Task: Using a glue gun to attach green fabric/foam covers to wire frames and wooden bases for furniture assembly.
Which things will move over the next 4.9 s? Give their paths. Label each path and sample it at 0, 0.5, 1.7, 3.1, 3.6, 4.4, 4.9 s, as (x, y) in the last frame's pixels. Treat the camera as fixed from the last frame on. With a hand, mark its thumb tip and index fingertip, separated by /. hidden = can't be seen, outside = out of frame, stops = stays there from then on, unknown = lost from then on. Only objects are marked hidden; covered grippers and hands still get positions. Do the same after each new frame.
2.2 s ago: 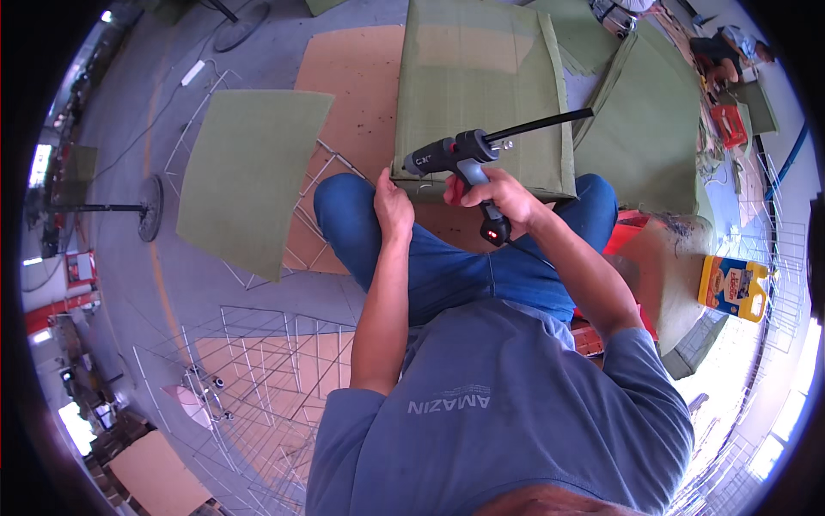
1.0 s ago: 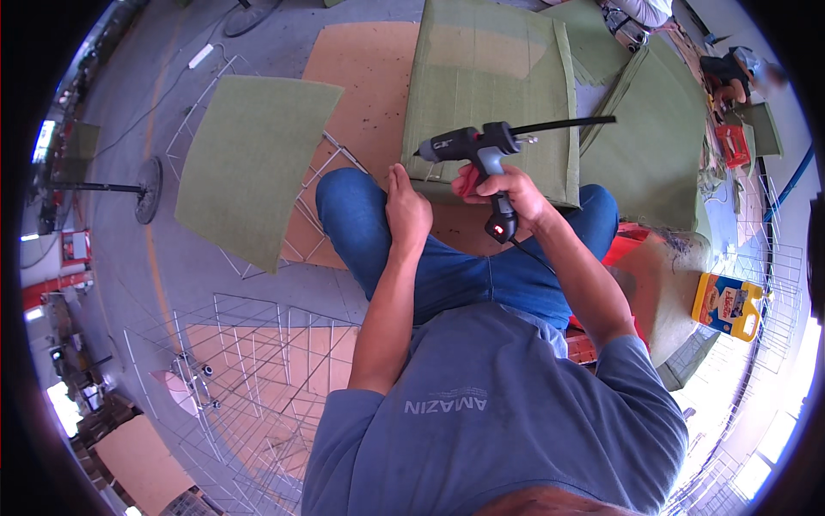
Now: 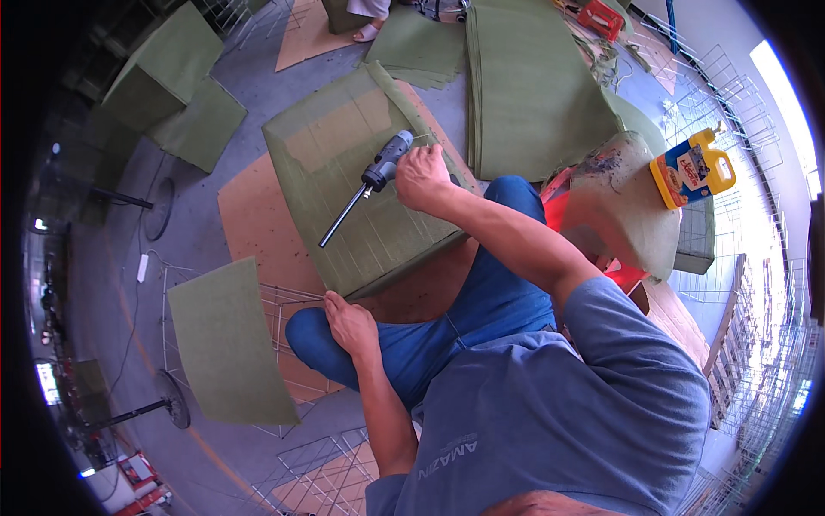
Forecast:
black and grey hot glue gun: (388, 161) (389, 157) (663, 191) (656, 208) stops
right hand: (409, 185)/(414, 165) (408, 177)/(414, 166) (654, 201)/(650, 207) (427, 144)/(412, 125) (427, 144)/(407, 129) (438, 141)/(421, 122) (435, 141)/(418, 122)

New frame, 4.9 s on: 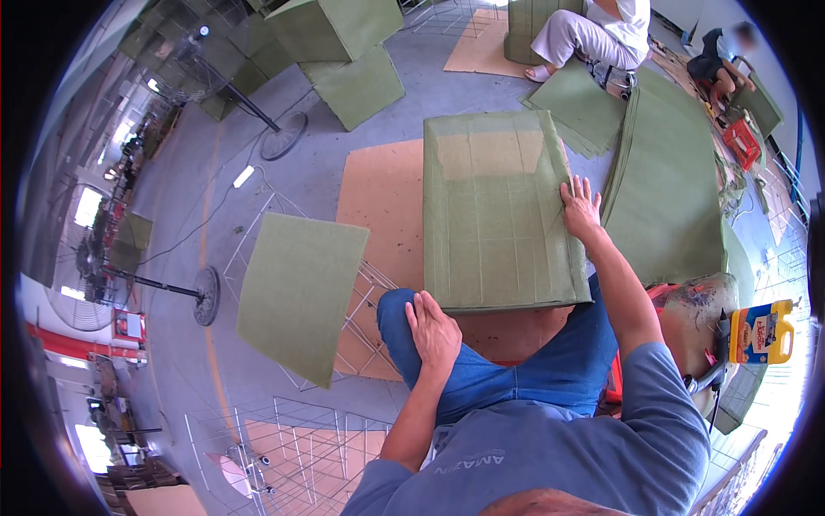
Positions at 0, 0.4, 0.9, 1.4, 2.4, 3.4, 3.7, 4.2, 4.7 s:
left hand: (443, 317)/(422, 293) (445, 317)/(424, 294) (443, 318)/(422, 294) (443, 318)/(422, 295) (444, 319)/(421, 296) (447, 314)/(432, 292) (561, 317)/(560, 293) (560, 343)/(552, 343) (457, 321)/(463, 316)
right hand: (572, 210)/(565, 185) (575, 215)/(567, 189) (570, 212)/(563, 188) (569, 212)/(563, 190) (567, 213)/(566, 181) (635, 226)/(596, 213) (597, 250)/(544, 240) (576, 256)/(544, 248) (572, 316)/(592, 288)

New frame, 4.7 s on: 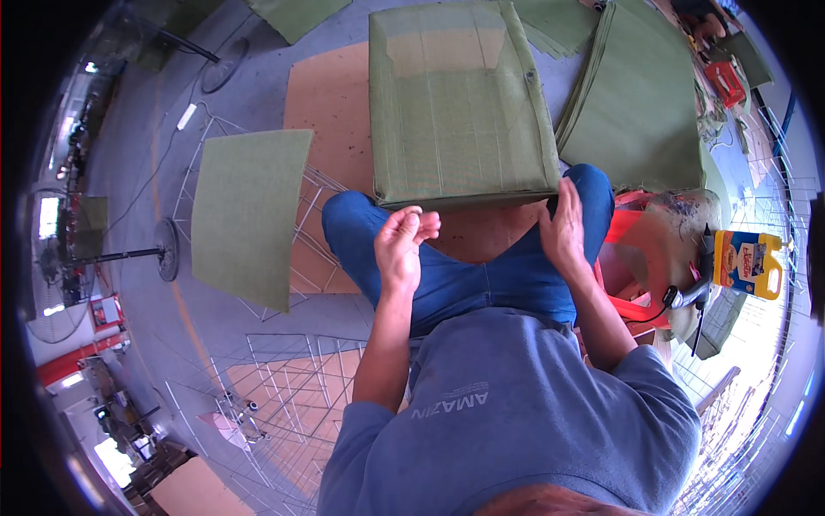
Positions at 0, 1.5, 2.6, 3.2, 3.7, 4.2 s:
bare wire box frame: (277, 406) (277, 406) (296, 447) (301, 440) (628, 10) (479, 83)
left hand: (413, 215)/(419, 210) (381, 208)/(384, 212) (226, 513)/(225, 508) unknown
right hand: (544, 209)/(565, 179) (450, 208)/(442, 192) (462, 180)/(460, 176) (423, 173)/(417, 171) (540, 42)/(524, 41) (625, 116)/(620, 113)

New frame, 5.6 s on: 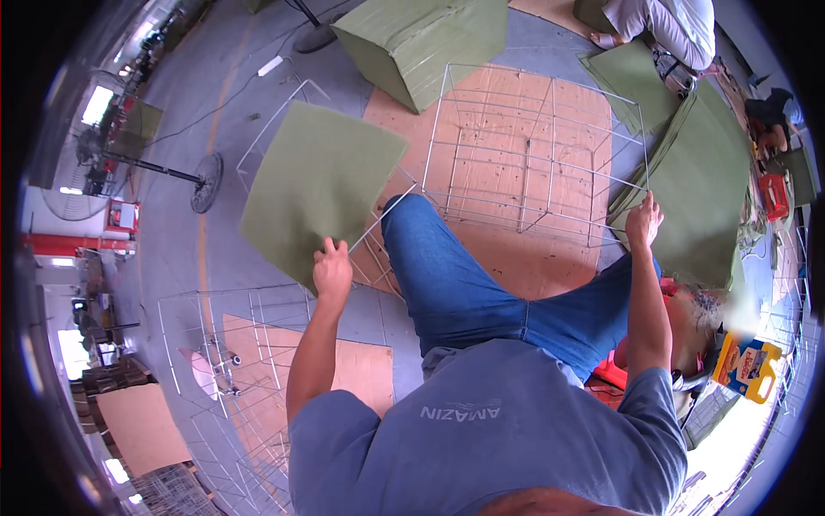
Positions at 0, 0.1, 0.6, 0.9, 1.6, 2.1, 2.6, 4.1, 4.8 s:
bare wire box frame: (531, 152) (532, 154) (534, 157) (533, 160) (565, 156) (601, 143) (594, 138) (562, 142) (562, 142)
square green fabric panel: (320, 187) (310, 206) (316, 212) (327, 207) (317, 200) stops
wire box frame: (367, 239) (365, 237) (370, 224) (245, 165) stops
large green fabric sheet: (696, 187) (696, 187) (696, 187) (696, 187) (696, 187) (696, 187) (696, 187) (725, 166) (588, 232)
left hand: (339, 254)/(337, 250) (344, 265)/(342, 262) (351, 274)/(349, 269) (362, 282)/(357, 276) (490, 203)/(482, 204) (534, 192)/(532, 180) (510, 194)/(504, 195) (525, 199)/(521, 189) (384, 189)/(390, 180)
right hand: (638, 208)/(649, 192) (637, 207)/(647, 191) (636, 209)/(643, 195) (635, 209)/(641, 194) (640, 201)/(638, 194) (648, 213)/(651, 214) (620, 240)/(627, 229) (692, 156)/(692, 158) (574, 200)/(602, 156)

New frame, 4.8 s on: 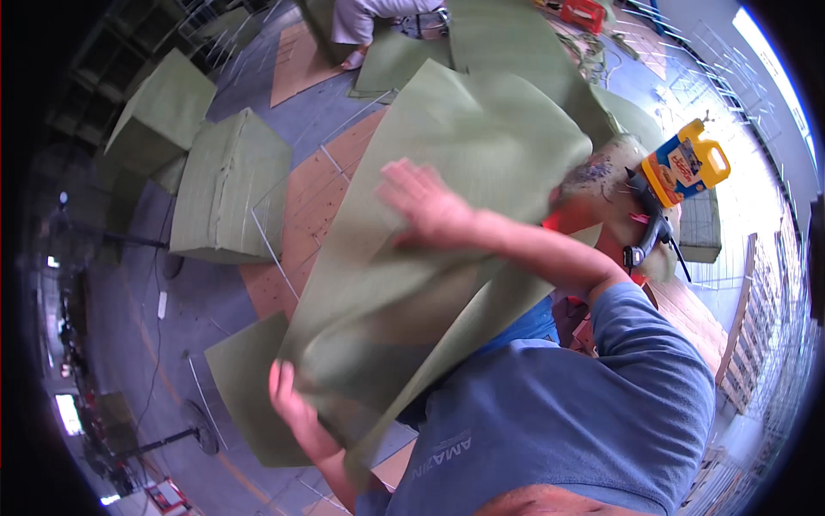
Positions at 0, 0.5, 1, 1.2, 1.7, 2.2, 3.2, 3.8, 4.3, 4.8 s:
large green fabric sheet: (432, 252) (433, 290) (432, 284) (431, 289) (429, 290) (403, 272) (416, 279) (408, 296) (421, 284) (419, 299)
left hand: (284, 365)/(284, 352) (326, 423)/(317, 417) (329, 264)/(295, 250) (371, 343)/(365, 321) (344, 324)/(340, 329) (445, 368)/(438, 328) (379, 337)/(372, 333) (378, 317)/(375, 317) (390, 270)/(383, 244) (371, 307)/(369, 301)
right hand: (399, 243)/(383, 191) (431, 232)/(422, 203) (381, 328)/(376, 341) (423, 390)/(408, 366) (475, 317)/(464, 310) (429, 267)/(428, 263) (424, 298)/(400, 293) (420, 294)/(412, 288) (456, 237)/(445, 224) (437, 248)/(433, 243)

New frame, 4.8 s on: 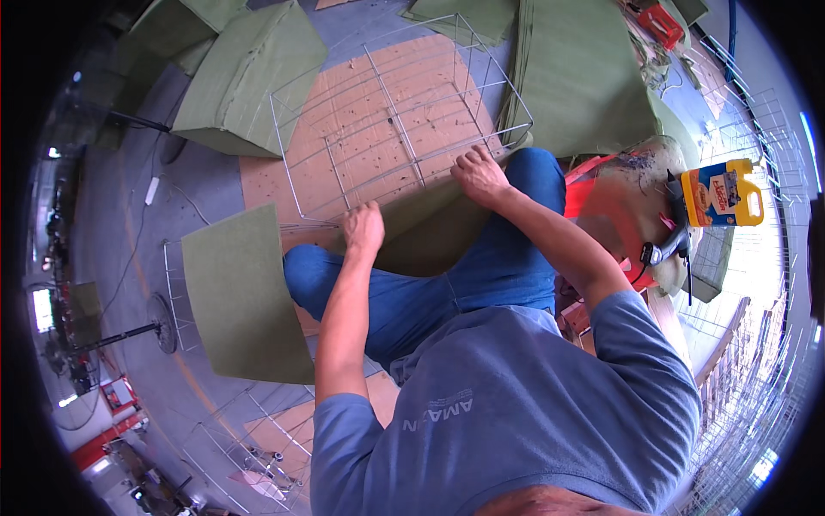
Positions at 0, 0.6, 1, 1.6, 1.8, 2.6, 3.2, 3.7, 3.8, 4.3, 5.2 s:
black and grey hot glue gun: (678, 217) (678, 217) (678, 217) (467, 165) (381, 195) (335, 198) (343, 194) (362, 187) (369, 185) (402, 175) (456, 159)
left hand: (372, 220)/(372, 214) (419, 221)/(417, 225) (409, 216)/(418, 208) (377, 216)/(387, 218) (357, 224)/(364, 212) (326, 220)/(334, 212) (331, 217)/(342, 209) (346, 209)/(358, 202) (351, 207)/(363, 201) (378, 196)/(389, 192) (427, 178)/(437, 177)
right hand: (462, 179)/(458, 173) (647, 203)/(659, 194) (669, 236)/(668, 250) (490, 221)/(465, 190) (415, 242)/(392, 219) (363, 236)/(353, 227) (367, 230)/(367, 226) (383, 225)/(384, 220) (390, 224)/(391, 219) (420, 218)/(417, 210) (469, 203)/(464, 195)

